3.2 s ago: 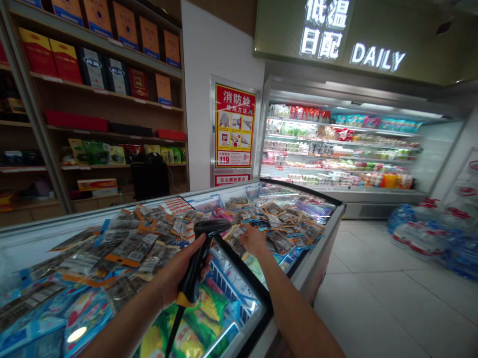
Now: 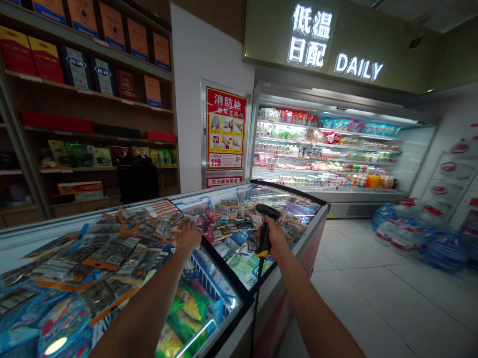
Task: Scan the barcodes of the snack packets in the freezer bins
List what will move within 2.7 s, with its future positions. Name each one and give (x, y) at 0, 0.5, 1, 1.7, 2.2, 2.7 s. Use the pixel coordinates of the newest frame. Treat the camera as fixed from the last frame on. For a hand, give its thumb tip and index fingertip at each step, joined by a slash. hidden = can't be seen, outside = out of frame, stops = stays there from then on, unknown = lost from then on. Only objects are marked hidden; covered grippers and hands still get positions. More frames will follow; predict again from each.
black and yellow barcode scanner: (265, 230) (246, 241) (241, 250) (237, 258) (241, 257) (259, 217)
clear snack packet with white label: (180, 224) (202, 221) (201, 220) (200, 219) (202, 215) (220, 206)
right hand: (266, 217)/(264, 225) (246, 224)/(243, 234) (241, 230)/(237, 240) (234, 237)/(230, 247) (238, 235)/(235, 245) (259, 205)/(258, 213)

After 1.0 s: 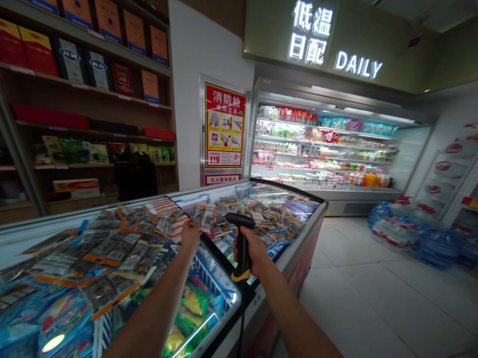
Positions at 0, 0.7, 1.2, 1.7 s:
black and yellow barcode scanner: (242, 246) (238, 254) (242, 252) (259, 214)
clear snack packet with white label: (201, 217) (200, 216) (203, 212) (219, 203)
right hand: (242, 227)/(238, 236) (235, 233)/(231, 243) (239, 231)/(236, 241) (260, 202)/(258, 209)

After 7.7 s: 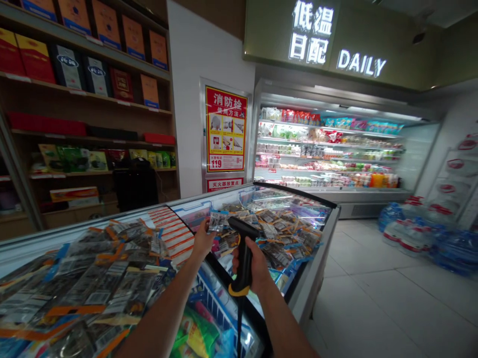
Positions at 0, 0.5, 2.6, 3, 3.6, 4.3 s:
black and yellow barcode scanner: (243, 256) (246, 255) (260, 236) (255, 247) (264, 244) (255, 253)
right hand: (247, 236)/(238, 241) (248, 236)/(239, 239) (261, 221)/(255, 224) (259, 233)/(254, 235) (268, 232)/(262, 233) (255, 241)/(251, 248)

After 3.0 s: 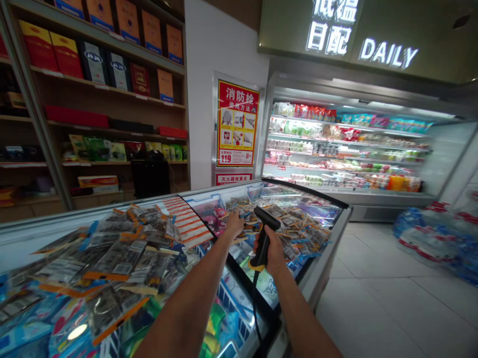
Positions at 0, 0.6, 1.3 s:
left hand: (241, 216)/(239, 209) (257, 211)/(255, 205) (187, 240)/(182, 231)
right hand: (267, 224)/(262, 226) (276, 224)/(270, 225) (263, 231)/(259, 238)

